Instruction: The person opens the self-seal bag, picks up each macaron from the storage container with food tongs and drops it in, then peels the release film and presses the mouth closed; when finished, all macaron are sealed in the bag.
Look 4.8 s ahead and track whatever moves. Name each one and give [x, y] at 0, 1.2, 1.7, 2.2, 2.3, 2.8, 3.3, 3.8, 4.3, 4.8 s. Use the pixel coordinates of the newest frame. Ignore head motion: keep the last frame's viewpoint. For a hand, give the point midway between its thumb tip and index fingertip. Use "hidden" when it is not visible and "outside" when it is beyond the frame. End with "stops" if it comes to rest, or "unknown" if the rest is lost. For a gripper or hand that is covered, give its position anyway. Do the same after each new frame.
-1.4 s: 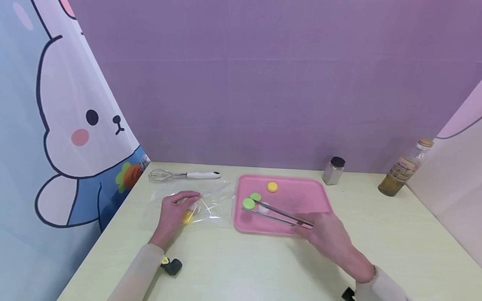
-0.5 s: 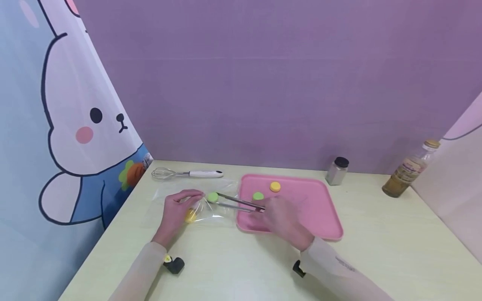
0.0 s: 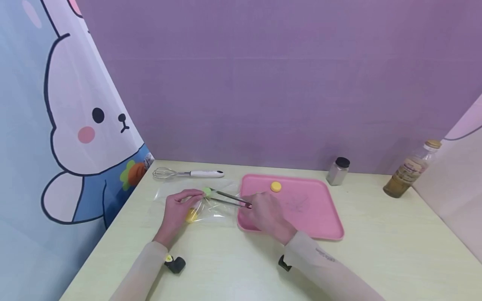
metal food tongs: [229, 199] [224, 198] [233, 200] [253, 208] [259, 210] [277, 216] [297, 224] [302, 225] [295, 223] [295, 223]
right hand: [239, 206] [231, 206] [242, 207] [265, 217] [270, 218] [289, 226] [309, 234] [315, 235] [307, 234] [306, 231]

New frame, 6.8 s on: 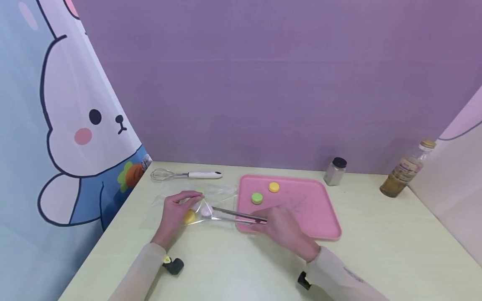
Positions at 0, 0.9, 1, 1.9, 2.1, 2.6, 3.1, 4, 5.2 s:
metal food tongs: [239, 216] [232, 218] [231, 217] [262, 217] [271, 219] [289, 221] [293, 220] [282, 212] [275, 213]
green macaron: [257, 198] [257, 198] [257, 198] [257, 198] [257, 198] [257, 198] [257, 198] [256, 198] [247, 198]
right hand: [247, 224] [239, 226] [240, 226] [273, 226] [282, 229] [300, 232] [304, 230] [290, 223] [285, 224]

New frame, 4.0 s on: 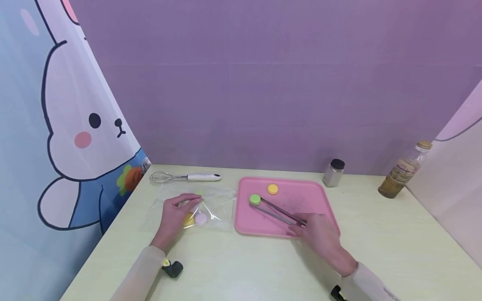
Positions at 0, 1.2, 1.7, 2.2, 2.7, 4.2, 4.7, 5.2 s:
metal food tongs: [280, 213] [274, 214] [253, 215] [237, 214] [232, 213] [267, 215] [291, 217] [299, 212]
green macaron: [255, 200] [245, 200] [224, 204] [209, 205] [205, 205] stops
right hand: [289, 224] [283, 226] [264, 225] [245, 224] [238, 224] [278, 224] [302, 227] [309, 224]

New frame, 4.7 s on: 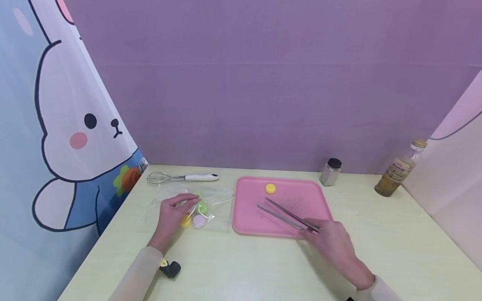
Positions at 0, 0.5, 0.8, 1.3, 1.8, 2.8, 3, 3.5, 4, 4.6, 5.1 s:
metal food tongs: [288, 217] [296, 211] [294, 208] [291, 203] [290, 204] [264, 214] [253, 214] [239, 209] [233, 207] stops
yellow macaron: [270, 189] [270, 189] [270, 189] [270, 189] [269, 190] [237, 199] [228, 202] [214, 199] [210, 198] stops
right hand: [299, 227] [306, 223] [303, 219] [299, 213] [299, 214] [274, 225] [264, 225] [248, 222] [241, 217] stops

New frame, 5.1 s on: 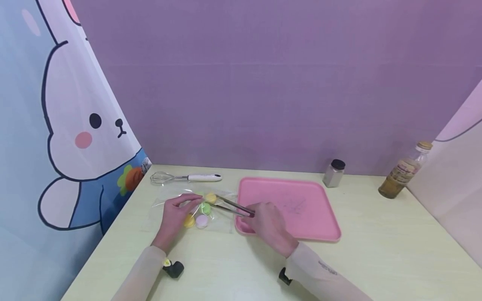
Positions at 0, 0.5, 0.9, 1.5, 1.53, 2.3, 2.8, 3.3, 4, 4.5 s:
metal food tongs: [233, 207] [241, 209] [252, 215] [282, 220] [284, 220] [326, 224] [361, 224] [372, 222] [374, 223] [376, 224]
right hand: [241, 218] [250, 219] [262, 224] [292, 230] [293, 230] [336, 235] [371, 236] [385, 233] [387, 233] [388, 235]

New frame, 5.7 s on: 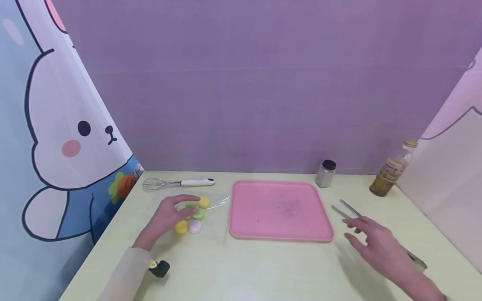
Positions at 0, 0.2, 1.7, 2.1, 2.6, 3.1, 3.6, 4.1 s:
clear self-seal plastic bag: [190, 217] [190, 217] [194, 218] [196, 221] [217, 219] [246, 226] [272, 223] [280, 240]
green macaron: [191, 204] [191, 204] hidden [194, 210] [206, 230] [228, 250] [254, 259] [267, 277]
pale purple macaron: [195, 227] [195, 227] [195, 227] [202, 233] [234, 231] [263, 248] [296, 255] [308, 265]
green macaron: [199, 214] [199, 214] [199, 214] [204, 220] [222, 228] [251, 247] [279, 253] [292, 265]
yellow macaron: [204, 202] [204, 202] [204, 202] [204, 207] [209, 223] [237, 242] [262, 252] [273, 269]
left hand: [196, 205] [197, 201] [219, 193] [211, 188] [206, 189] [208, 192] [222, 199] [242, 211]
right hand: [342, 230] [317, 238] [206, 242] [214, 244] [252, 234] [291, 216] [323, 202] [327, 212]

